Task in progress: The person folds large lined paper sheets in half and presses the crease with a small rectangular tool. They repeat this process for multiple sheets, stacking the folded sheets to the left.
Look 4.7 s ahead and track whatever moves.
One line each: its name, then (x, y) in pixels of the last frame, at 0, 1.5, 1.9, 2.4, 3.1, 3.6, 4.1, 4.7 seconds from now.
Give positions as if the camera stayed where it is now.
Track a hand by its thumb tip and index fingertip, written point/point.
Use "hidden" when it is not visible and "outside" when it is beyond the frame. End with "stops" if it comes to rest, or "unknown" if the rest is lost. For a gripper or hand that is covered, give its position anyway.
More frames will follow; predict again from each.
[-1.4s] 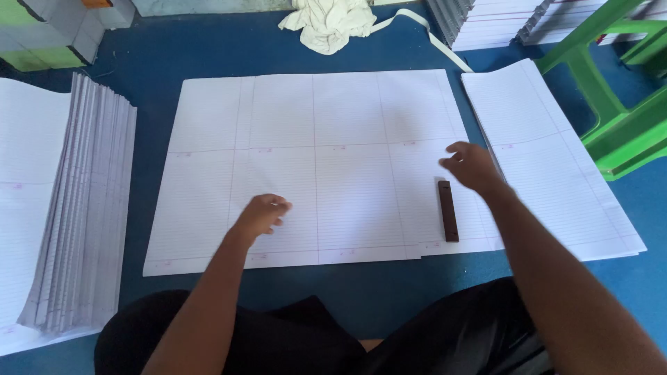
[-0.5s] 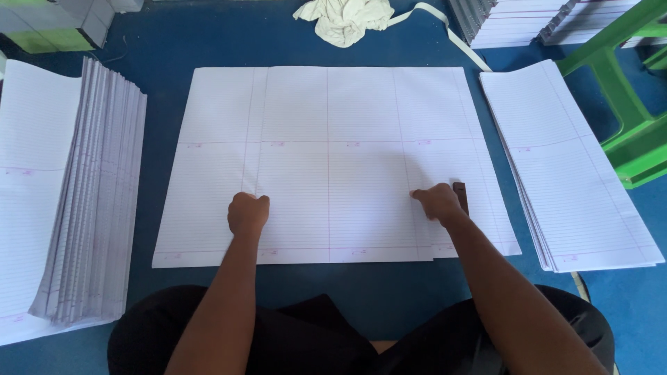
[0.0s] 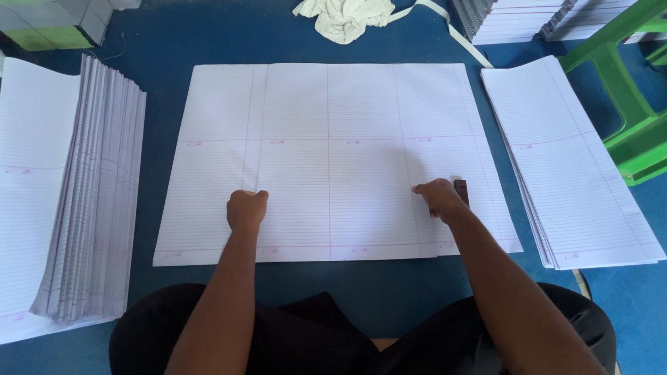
smaller lined paper sheet set: (342, 162) (362, 162) (367, 163) (354, 163) (358, 153) (344, 155) (333, 155) (328, 156)
left hand: (264, 195)/(262, 206) (288, 194)/(286, 196) (294, 193)/(290, 196) (293, 193)/(296, 188) (322, 176)/(313, 193) (322, 174)/(319, 179) (306, 175)/(301, 182) (295, 176)/(292, 181)
right hand: (413, 187)/(423, 197) (445, 179)/(449, 183) (441, 174)/(450, 184) (398, 171)/(407, 181) (342, 185)/(347, 191) (316, 190)/(329, 199) (353, 167)/(359, 161) (346, 170)/(357, 158)

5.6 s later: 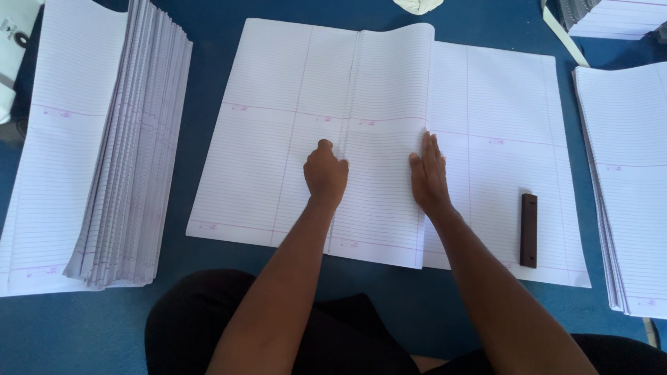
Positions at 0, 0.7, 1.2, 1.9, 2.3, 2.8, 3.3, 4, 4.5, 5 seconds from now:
dark brown rectangular creasing tool: (528, 230) (528, 230) (528, 230) (528, 230) (528, 230) (528, 230) (528, 230) (524, 226) (497, 192) (438, 130)
left hand: (345, 163)/(328, 147) (337, 159)/(329, 147) (335, 160)/(330, 152) (335, 161)/(331, 153) (337, 164)/(339, 148) (355, 158)/(353, 152) (358, 153)/(362, 135) (355, 153)/(366, 133) stops
right hand: (415, 154)/(428, 134) (411, 156)/(425, 136) (408, 160)/(424, 136) (408, 160)/(426, 138) (405, 163)/(424, 140) (403, 155)/(424, 135) (495, 177)/(504, 169) (511, 235)/(525, 219) (497, 212)/(503, 180) (445, 156)/(436, 131)

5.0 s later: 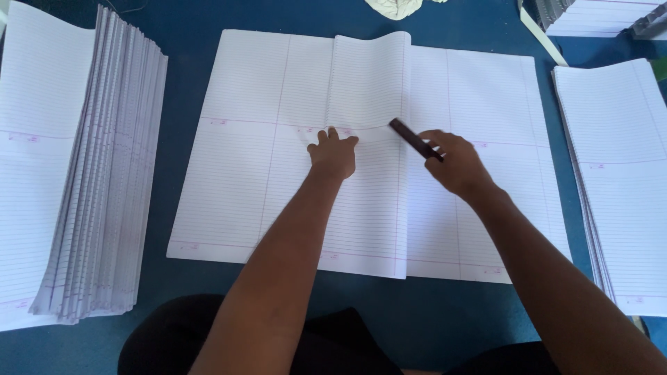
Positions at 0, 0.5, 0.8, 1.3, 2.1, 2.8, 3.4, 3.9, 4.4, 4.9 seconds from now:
dark brown rectangular creasing tool: (417, 142) (402, 165) (404, 152) (404, 112) (402, 65) (403, 41) (403, 67) (403, 103) (405, 147) (402, 171)
left hand: (341, 158)/(354, 138) (344, 179)/(351, 140) (343, 174)/(350, 142) (344, 167)/(350, 143) (347, 163)/(349, 143) (344, 167)/(348, 141) (344, 165)/(349, 139) (343, 167)/(347, 143) (346, 163)/(342, 152) (345, 166)/(341, 158)
right hand: (430, 161)/(420, 137) (422, 188)/(397, 171) (421, 174)/(401, 160) (421, 135)/(402, 125) (419, 99)/(407, 86) (419, 70)/(409, 58) (424, 93)/(412, 78) (424, 128)/(408, 111) (425, 163)/(407, 145) (425, 183)/(403, 164)

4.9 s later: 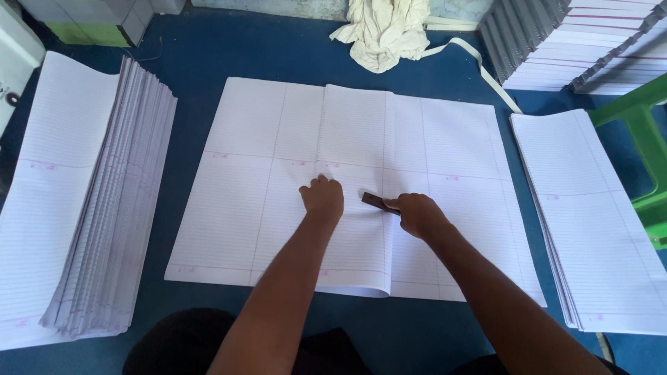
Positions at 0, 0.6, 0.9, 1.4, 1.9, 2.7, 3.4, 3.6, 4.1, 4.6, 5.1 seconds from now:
dark brown rectangular creasing tool: (386, 205) (382, 245) (381, 272) (382, 298) (387, 300) (516, 249) (559, 291) (559, 295) (564, 299) stops
smaller lined paper sheet set: (355, 184) (355, 186) (356, 190) (355, 191) (356, 192) (358, 194) (357, 194) (357, 195) (365, 197) (366, 196) (380, 202)
left hand: (334, 202)/(330, 194) (333, 203)/(329, 194) (336, 212)/(326, 207) (332, 223)/(320, 202) (333, 240)/(312, 237) (324, 241)/(303, 233) (323, 240)/(304, 235) (322, 240)/(304, 237) (337, 245)/(323, 244) (340, 246)/(321, 240) (351, 254)/(336, 247)
right hand: (408, 217)/(387, 200) (400, 254)/(382, 241) (402, 281)/(379, 264) (402, 302)/(377, 284) (405, 304)/(383, 289) (517, 255)/(508, 236) (556, 297)/(569, 284) (547, 286)/(558, 282) (434, 243)/(441, 234) (404, 248)/(415, 230) (411, 237)/(413, 232)

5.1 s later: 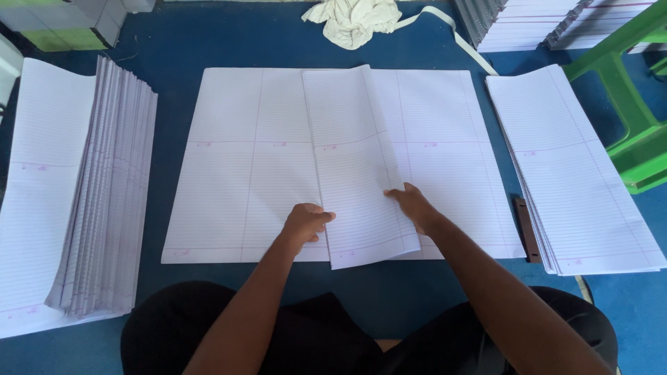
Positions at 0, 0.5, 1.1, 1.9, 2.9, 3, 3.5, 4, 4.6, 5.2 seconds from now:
smaller lined paper sheet set: (356, 165) (367, 159) (436, 135) (566, 145) (565, 172) (571, 164) stops
bunch of large lined paper sheets: (292, 162) (292, 162) (292, 162) (292, 162) (292, 162) (292, 162) (292, 162) (292, 162) (292, 162) (355, 168)
left hand: (334, 214)/(320, 212) (338, 217)/(328, 215) (338, 216)/(332, 220) (337, 221)/(334, 224) (334, 221)/(331, 225) (334, 222)/(331, 226) (337, 225)/(333, 227) (341, 229)/(332, 226) (343, 231)/(333, 226) (350, 236)/(340, 228)
right hand: (388, 193)/(392, 191) (404, 183)/(406, 174) (473, 157)/(480, 151) (606, 179)/(614, 174) (612, 208)/(641, 198) (616, 214)/(645, 201) (541, 220)/(545, 221) (536, 249)/(542, 252) (514, 252)/(526, 263) (519, 246)/(529, 247)

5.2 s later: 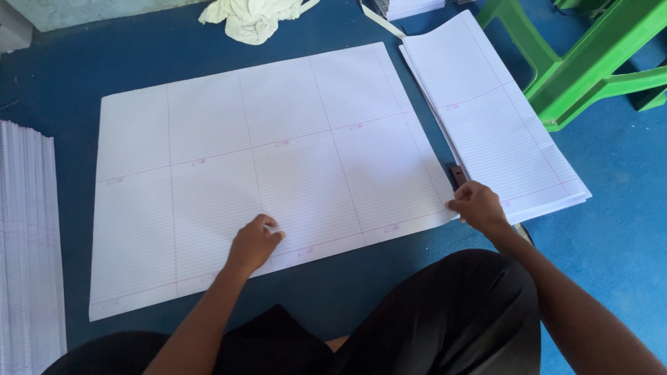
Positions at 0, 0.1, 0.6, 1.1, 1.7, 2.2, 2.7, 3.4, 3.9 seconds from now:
left hand: (282, 235)/(273, 228) (294, 234)/(285, 225) (360, 220)/(351, 228) (400, 192)/(401, 193) (392, 148)/(397, 153) (369, 128)/(377, 134) (368, 115)/(374, 127) (373, 111)/(373, 122) (408, 125)/(382, 122)
right hand: (447, 205)/(457, 204) (451, 202)/(461, 195) (461, 206)/(463, 224) (453, 205)/(464, 222) (444, 224)/(450, 223) (445, 228)/(446, 227) (453, 228)/(455, 231) stops

